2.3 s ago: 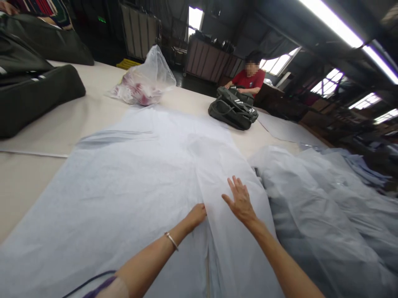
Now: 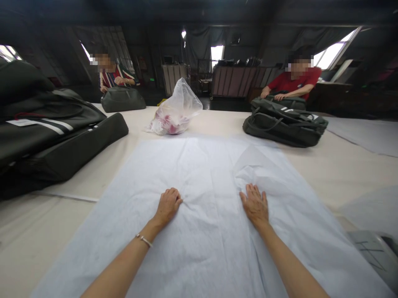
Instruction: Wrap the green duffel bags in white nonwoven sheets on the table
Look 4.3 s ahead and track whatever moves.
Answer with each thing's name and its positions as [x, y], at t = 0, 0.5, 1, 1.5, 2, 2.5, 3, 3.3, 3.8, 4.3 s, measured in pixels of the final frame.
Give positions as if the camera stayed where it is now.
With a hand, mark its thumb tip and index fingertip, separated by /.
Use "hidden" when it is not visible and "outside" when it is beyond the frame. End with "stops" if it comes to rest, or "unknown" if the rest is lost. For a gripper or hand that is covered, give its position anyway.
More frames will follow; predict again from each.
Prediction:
large white nonwoven sheet: [177, 219] [179, 221] [179, 221] [176, 216] [166, 228] outside [142, 280] [126, 285] [121, 253] [138, 242]
narrow white nonwoven sheet: [280, 228] [280, 228] [280, 228] [280, 228] [289, 241] outside outside [230, 297] [206, 262] [219, 251]
left hand: [181, 198]/[180, 200] [187, 209]/[185, 197] [218, 266]/[217, 254] [197, 208]/[199, 201] [165, 255]/[169, 259] outside [214, 273]/[221, 256] [156, 224]/[158, 220] [158, 215]/[151, 204] [180, 229]/[176, 210]
right hand: [243, 194]/[248, 186] [244, 194]/[249, 186] [243, 194]/[248, 186] [243, 194]/[248, 186] [249, 192]/[248, 186] [231, 262]/[228, 245] [280, 265]/[273, 242] [258, 253]/[258, 231] [213, 223]/[214, 213] [206, 226]/[205, 208]

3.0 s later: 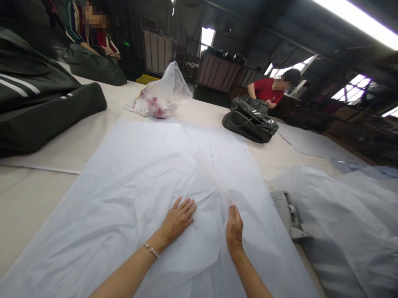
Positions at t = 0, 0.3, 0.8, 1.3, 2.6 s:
large white nonwoven sheet: [143, 223] [130, 227] [118, 212] [132, 206] [133, 210]
narrow white nonwoven sheet: [221, 236] [203, 227] [189, 212] [197, 207] [198, 211]
left hand: [192, 220]/[197, 210] [149, 190]/[150, 188] [149, 185]/[141, 178] [167, 196]/[164, 182] [182, 189]/[179, 174]
right hand: [233, 206]/[231, 198] [222, 202]/[224, 192] [195, 189]/[195, 184] [187, 193]/[187, 181] [188, 193]/[187, 181]

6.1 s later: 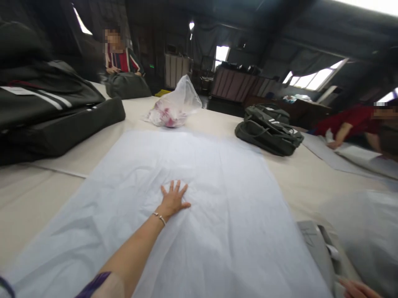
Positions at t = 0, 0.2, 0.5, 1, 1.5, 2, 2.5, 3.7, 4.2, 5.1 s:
large white nonwoven sheet: [134, 223] [134, 223] [134, 223] [134, 223] [134, 223] [134, 223] [134, 223] [134, 223] [134, 223] [126, 271]
narrow white nonwoven sheet: [202, 236] [202, 236] [202, 236] [202, 236] [202, 236] [202, 236] [202, 236] [202, 236] outside outside

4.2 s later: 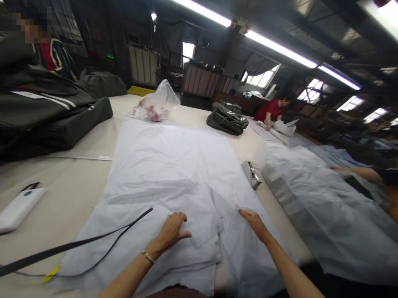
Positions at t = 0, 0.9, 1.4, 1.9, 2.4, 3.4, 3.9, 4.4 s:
large white nonwoven sheet: [155, 211] [151, 202] [142, 220] hidden hidden [147, 201] stops
narrow white nonwoven sheet: [236, 228] [226, 218] [208, 229] [199, 215] [203, 207] stops
left hand: [188, 234]/[186, 225] [186, 241]/[186, 240] [127, 231]/[135, 225] unknown
right hand: [238, 211]/[235, 213] [237, 201]/[231, 203] [197, 207]/[196, 210] [181, 219]/[179, 205] [186, 217]/[182, 204] [189, 218]/[187, 206] [192, 218]/[190, 208] [190, 219]/[188, 209]

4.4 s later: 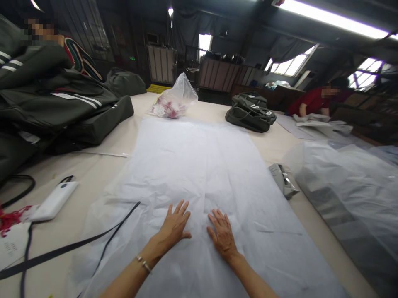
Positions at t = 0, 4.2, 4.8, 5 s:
left hand: [188, 238]/[190, 214] [185, 230]/[196, 219] [190, 246]/[200, 214] [191, 245]/[199, 212]
right hand: [210, 227]/[208, 216] [204, 162]/[205, 156] [252, 253]/[245, 240] [239, 296]/[227, 280]

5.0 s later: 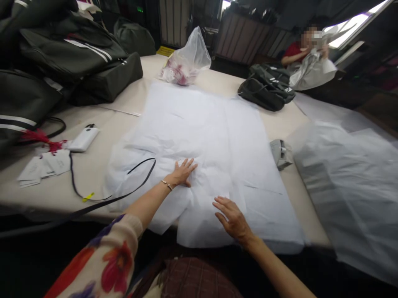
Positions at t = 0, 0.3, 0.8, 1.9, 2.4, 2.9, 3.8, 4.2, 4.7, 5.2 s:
large white nonwoven sheet: [171, 166] [171, 166] [170, 168] [166, 174] [168, 176] [158, 185] [158, 184] [160, 179] [155, 181] [150, 179]
left hand: [188, 187]/[197, 166] [181, 199]/[185, 185] [169, 229]/[174, 227] [50, 207]/[10, 199] [98, 214]/[82, 213] [61, 225]/[44, 220] [62, 219]/[37, 214] [64, 214]/[42, 210] [66, 241]/[59, 239] [187, 228]/[192, 212]
right hand: [218, 214]/[212, 205] [198, 221]/[193, 207] [200, 216]/[199, 198] [199, 218]/[195, 204] [198, 218]/[194, 205] [196, 212]/[195, 200] [200, 213]/[200, 197] [194, 215]/[195, 195] [189, 215]/[193, 194] [191, 210]/[193, 193]

